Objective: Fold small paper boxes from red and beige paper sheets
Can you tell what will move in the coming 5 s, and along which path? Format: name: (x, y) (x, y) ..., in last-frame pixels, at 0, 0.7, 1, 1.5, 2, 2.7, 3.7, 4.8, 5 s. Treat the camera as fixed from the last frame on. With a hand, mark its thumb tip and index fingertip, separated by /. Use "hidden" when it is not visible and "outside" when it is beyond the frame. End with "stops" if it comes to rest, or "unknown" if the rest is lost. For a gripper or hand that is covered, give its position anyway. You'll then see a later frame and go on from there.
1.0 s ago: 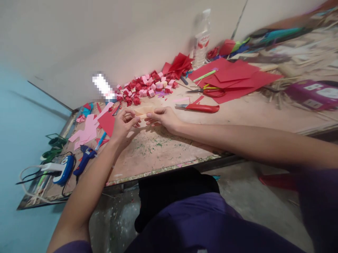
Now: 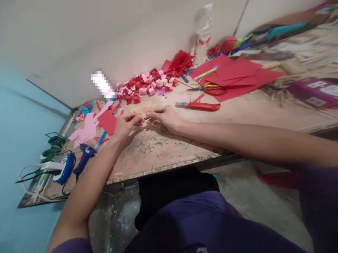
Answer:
right hand: (144, 114)/(146, 117) (145, 114)/(149, 113) (147, 114)/(150, 116) (144, 116)/(145, 118) (145, 115)/(149, 119) (140, 120)/(145, 125) (142, 116)/(146, 122) (145, 117)/(150, 121) (144, 118)/(150, 121)

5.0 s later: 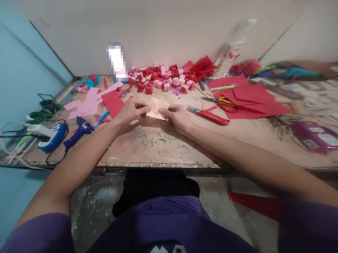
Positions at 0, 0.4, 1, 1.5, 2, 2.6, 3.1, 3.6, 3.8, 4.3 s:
beige folded paper: (156, 109) (157, 110) (155, 112) (156, 112) (156, 113) (156, 112) (154, 115) (155, 115) (156, 117) (157, 113)
left hand: (152, 108)/(150, 112) (153, 109)/(153, 110) (159, 113)/(156, 111) (158, 116)/(156, 110) (154, 109)/(152, 106) (156, 114)/(152, 108) (156, 117)/(155, 106) (155, 117)/(156, 107) (155, 114)/(155, 108) (154, 107)/(152, 108)
right hand: (157, 110)/(161, 115) (157, 108)/(158, 114) (157, 112)/(154, 112) (158, 111)/(153, 110) (158, 112)/(155, 110) (155, 111)/(151, 108) (153, 113)/(156, 109) (156, 111)/(155, 116) (156, 111)/(156, 115) (157, 109)/(155, 110)

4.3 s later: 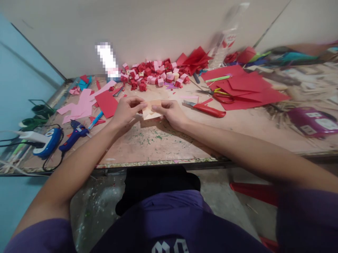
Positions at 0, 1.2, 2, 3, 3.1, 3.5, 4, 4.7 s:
beige folded paper: (151, 110) (147, 108) (149, 108) (146, 106) (145, 106) (148, 107) stops
left hand: (147, 104)/(146, 105) (144, 101)/(145, 99) (148, 106)/(143, 98) (147, 108)/(141, 95) (146, 108)/(140, 97) (149, 112)/(142, 100) (149, 113)/(144, 101) (145, 103)/(144, 101)
right hand: (151, 106)/(149, 107) (151, 109)/(145, 101) (151, 100)/(147, 107) (154, 103)/(150, 101) (155, 107)/(150, 100) (153, 106)/(151, 104) (153, 106)/(150, 103) (153, 105)/(147, 102)

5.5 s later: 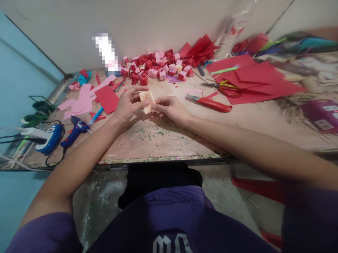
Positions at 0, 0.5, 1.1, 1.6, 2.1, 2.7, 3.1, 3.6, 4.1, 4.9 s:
beige folded paper: (147, 100) (150, 106) (150, 106) (151, 106) (149, 105) (149, 104) (152, 98) (152, 98) (152, 100) (156, 101)
left hand: (151, 103)/(149, 92) (156, 103)/(151, 104) (154, 103)/(151, 104) (151, 105)/(151, 107) (151, 105)/(150, 106) (154, 105)/(150, 106) (153, 101)/(151, 105) (151, 100)/(148, 108) (150, 100)/(149, 105) (155, 105)/(153, 110)
right hand: (147, 106)/(152, 110) (150, 101)/(154, 104) (150, 103)/(154, 101) (152, 104)/(155, 104) (148, 107)/(153, 108) (149, 105)/(152, 108) (156, 96)/(159, 98) (155, 99)/(158, 101) (154, 98)/(158, 102) (148, 106)/(153, 110)

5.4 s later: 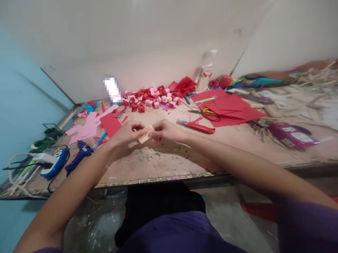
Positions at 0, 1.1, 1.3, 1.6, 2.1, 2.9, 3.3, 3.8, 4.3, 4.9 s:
beige folded paper: (146, 134) (148, 163) (149, 163) (150, 164) (152, 163) (154, 163) (154, 164) (154, 164) (157, 173) (156, 171)
left hand: (150, 131)/(148, 134) (148, 159)/(147, 170) (147, 160)/(147, 168) (146, 160)/(146, 165) (148, 161)/(149, 167) (152, 165)/(153, 166) (151, 165)/(151, 171) (151, 164)/(152, 167) (156, 173)/(154, 179) (160, 176)/(157, 179)
right hand: (148, 135)/(152, 139) (152, 167)/(149, 161) (155, 164)/(152, 168) (156, 164)/(155, 168) (156, 159)/(155, 160) (156, 162)/(159, 172) (154, 165)/(155, 170) (157, 158)/(165, 172) (153, 167)/(160, 170) (153, 162)/(158, 169)

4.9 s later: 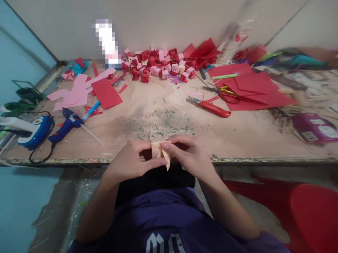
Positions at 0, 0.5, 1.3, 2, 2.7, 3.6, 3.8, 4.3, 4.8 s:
beige folded paper: (161, 153) (161, 148) (162, 146) (159, 139) (160, 146) (154, 154) (155, 158) (137, 145) (148, 142)
left hand: (165, 159)/(160, 161) (161, 154)/(162, 158) (162, 154)/(158, 161) (160, 148)/(158, 155) (160, 155)/(159, 159) (155, 142)/(153, 146) (158, 145)/(156, 148) (134, 130)/(134, 135) (149, 136)/(147, 128)
right hand: (160, 143)/(163, 152) (161, 140)/(165, 148) (167, 136)/(166, 147) (161, 144)/(163, 154) (163, 142)/(166, 151) (156, 148)/(155, 155) (156, 150)/(157, 160) (159, 149)/(158, 158) (157, 148)/(153, 137)

